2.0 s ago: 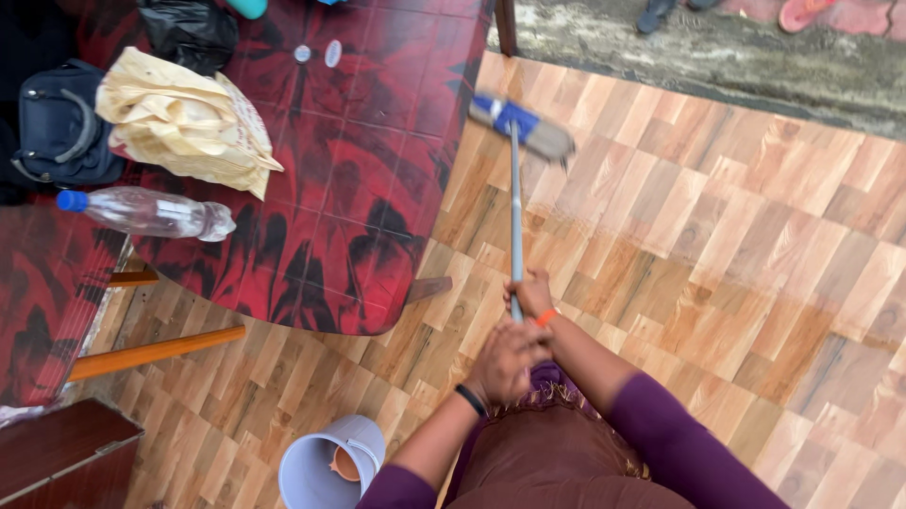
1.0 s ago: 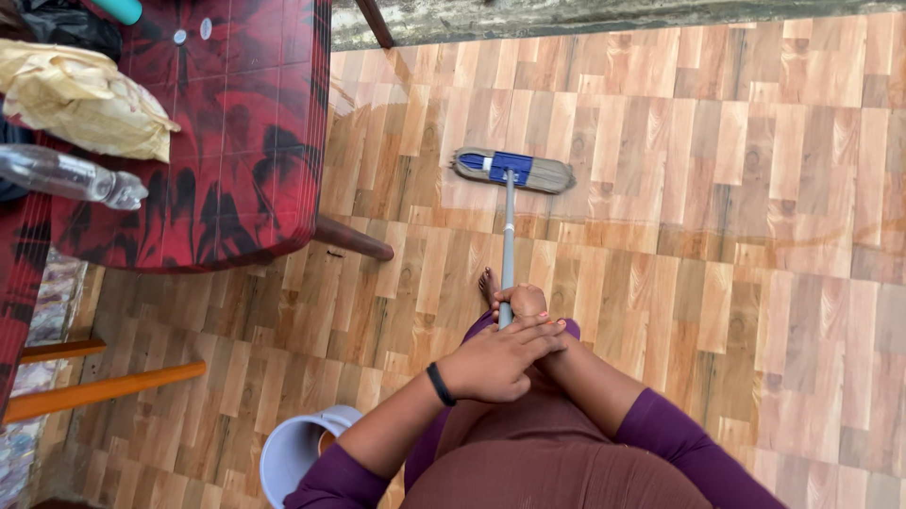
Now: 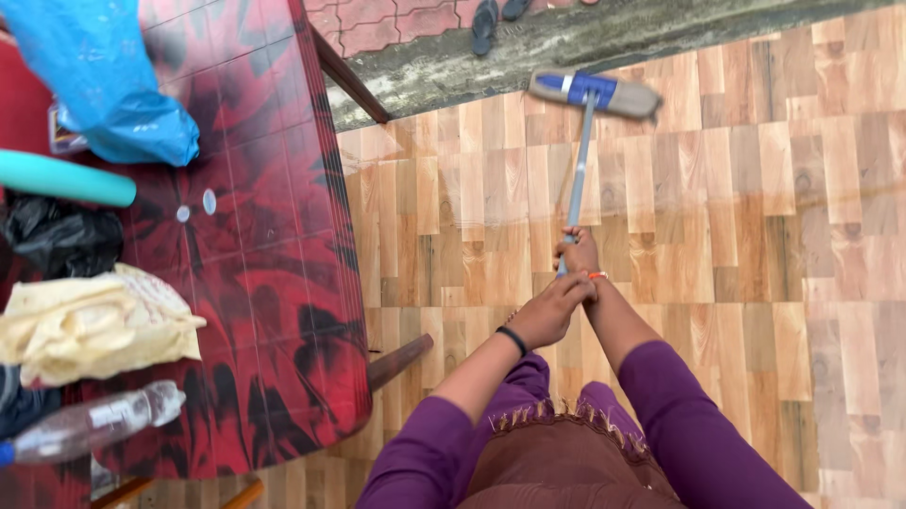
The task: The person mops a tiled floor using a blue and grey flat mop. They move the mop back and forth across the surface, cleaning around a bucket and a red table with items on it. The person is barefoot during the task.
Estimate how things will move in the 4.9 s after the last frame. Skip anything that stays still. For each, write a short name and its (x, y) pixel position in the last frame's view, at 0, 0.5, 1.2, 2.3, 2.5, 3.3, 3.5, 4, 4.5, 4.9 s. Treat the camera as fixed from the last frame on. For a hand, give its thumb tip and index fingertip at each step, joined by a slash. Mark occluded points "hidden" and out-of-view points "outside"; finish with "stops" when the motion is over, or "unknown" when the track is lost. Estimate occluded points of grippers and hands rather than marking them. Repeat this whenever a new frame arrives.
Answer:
blue and grey flat mop: (592, 98) (579, 113) (619, 69) outside outside outside outside outside outside outside
left hand: (569, 305)/(593, 294) (531, 334)/(550, 324) (512, 226)/(533, 225) (495, 53)/(521, 62) (413, 13)/(430, 27) outside outside (767, 7)/outside outside outside
right hand: (557, 245)/(564, 228) (532, 257)/(541, 243) (531, 194)/(546, 180) (550, 80)/(551, 87) (489, 71)/(488, 73) (478, 32)/(499, 47) (539, 25)/(561, 36) (773, 27)/(769, 18) outside outside

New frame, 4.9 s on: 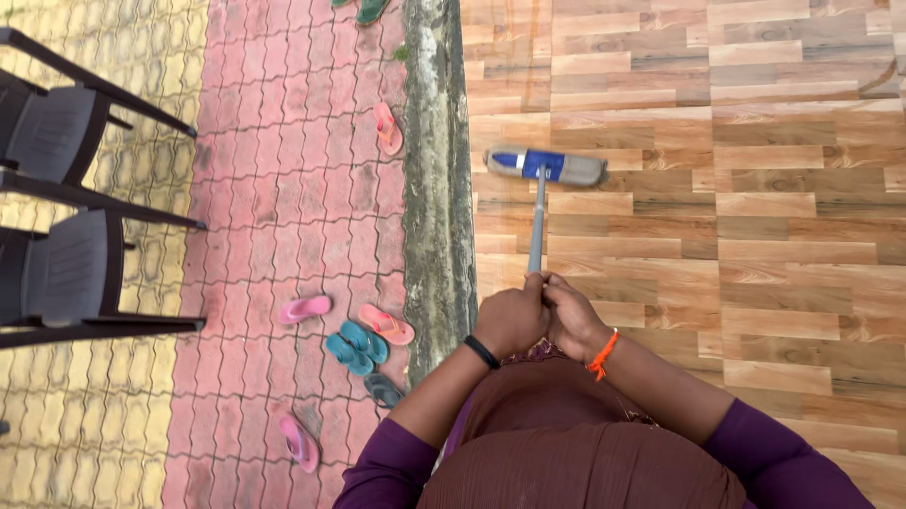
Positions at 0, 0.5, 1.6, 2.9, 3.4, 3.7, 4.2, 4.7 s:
blue and grey flat mop: (542, 171) (534, 111) outside outside outside outside outside outside
left hand: (543, 304)/(535, 283) (547, 246)/(538, 231) (636, 57)/(617, 70) outside outside outside outside outside
right hand: (544, 286)/(528, 276) (542, 224)/(525, 222) (618, 46)/(609, 57) outside outside outside outside outside

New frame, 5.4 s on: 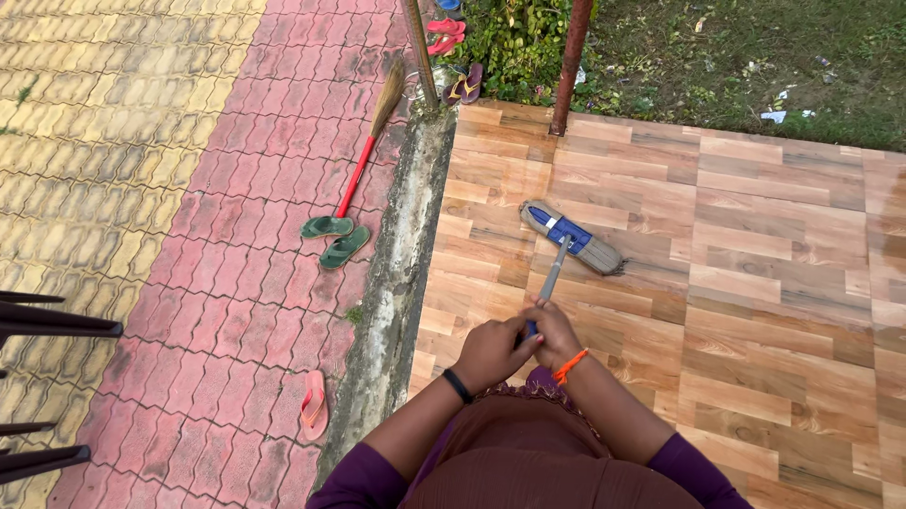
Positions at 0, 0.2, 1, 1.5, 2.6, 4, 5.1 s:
blue and grey flat mop: (568, 240) (572, 219) (605, 76) (604, 104) (585, 239) (562, 182) (624, 119)
left hand: (538, 341)/(521, 340) (536, 342)/(518, 341) (586, 194)/(574, 199) (578, 252)/(571, 255) (573, 373)/(570, 372) (491, 336)/(496, 336) (549, 233)/(543, 231)
right hand: (524, 308)/(529, 295) (520, 315)/(528, 299) (577, 191)/(588, 181) (573, 240)/(586, 229) (573, 341)/(570, 344) (514, 314)/(534, 311) (556, 234)/(565, 226)

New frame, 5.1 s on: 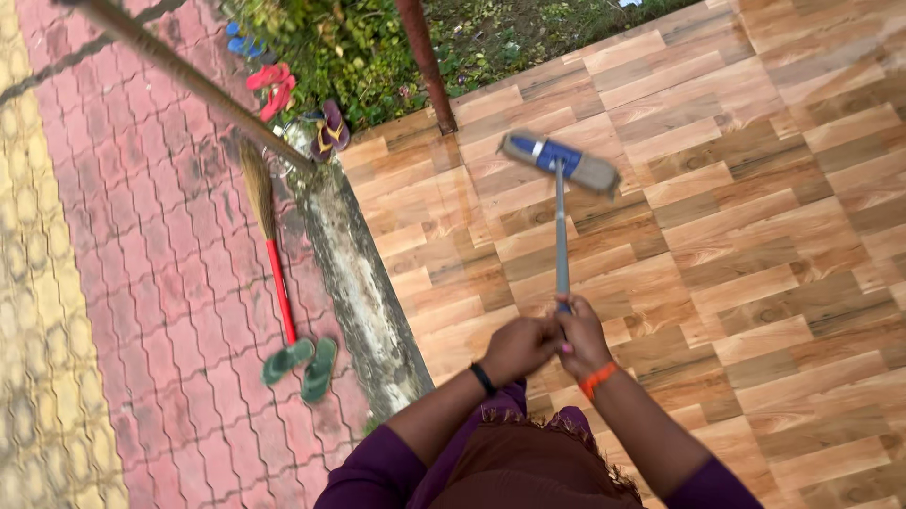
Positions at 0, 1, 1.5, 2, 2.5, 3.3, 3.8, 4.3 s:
blue and grey flat mop: (559, 164) (600, 222) (625, 378) (692, 192) (737, 54) (664, 272) (682, 283) (828, 142)
left hand: (565, 348)/(554, 343) (552, 380)/(556, 395) (644, 491)/outside (658, 321)/(656, 335) (656, 202)/(649, 214) (605, 376)/(591, 387) (612, 395)/(601, 406) (729, 250)/(715, 256)
right hand: (556, 315)/(557, 297) (562, 405)/(568, 386) outside (656, 338)/(663, 324) (633, 211)/(640, 210) (583, 391)/(596, 389) (590, 404)/(600, 399) (709, 253)/(719, 251)

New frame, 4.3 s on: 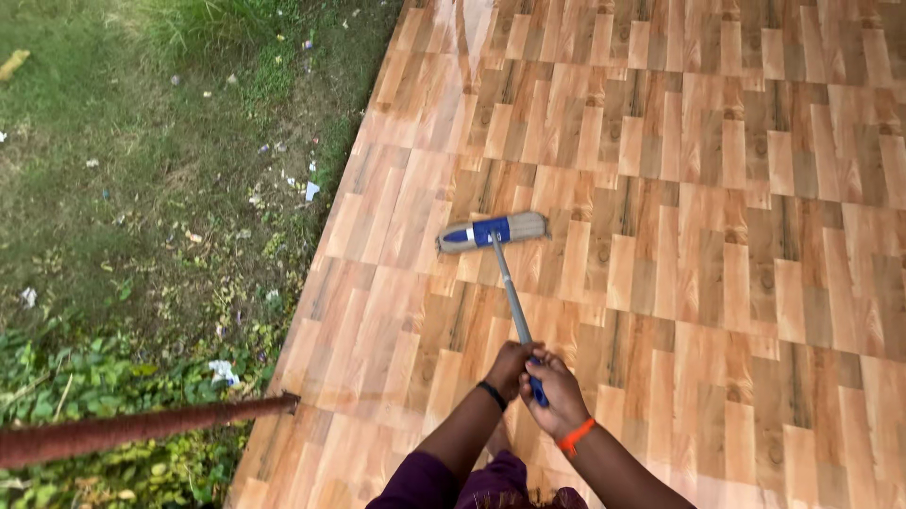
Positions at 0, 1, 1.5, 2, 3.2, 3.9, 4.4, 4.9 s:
blue and grey flat mop: (494, 236) (582, 415) (613, 474) (559, 249) outside (749, 287) (727, 184) (809, 317)
left hand: (538, 342)/(537, 356) outside outside (626, 407)/(622, 397) outside (771, 452)/(767, 443) (717, 323)/(718, 322) (841, 497)/(843, 490)
right hand: (531, 364)/(534, 353) outside outside (630, 420)/(628, 423) outside (798, 472)/(791, 477) (738, 330)/(744, 321) outside

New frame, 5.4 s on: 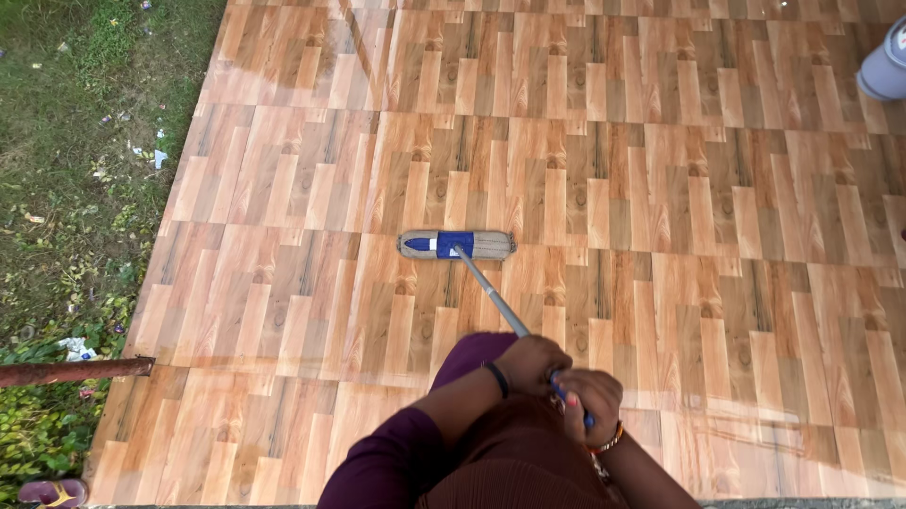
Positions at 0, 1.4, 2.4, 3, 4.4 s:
blue and grey flat mop: (457, 249) (486, 116) (475, 76) (366, 55) (613, 76)
left hand: (560, 387)/(559, 376) (613, 209)/(608, 201) (618, 136)/(607, 129) (524, 131)/(521, 129) (740, 43)/(724, 46)
right hand: (568, 389)/(562, 384) (632, 212)/(621, 213) (633, 108)/(616, 107) (541, 119)/(533, 120) (789, 3)/(784, 8)

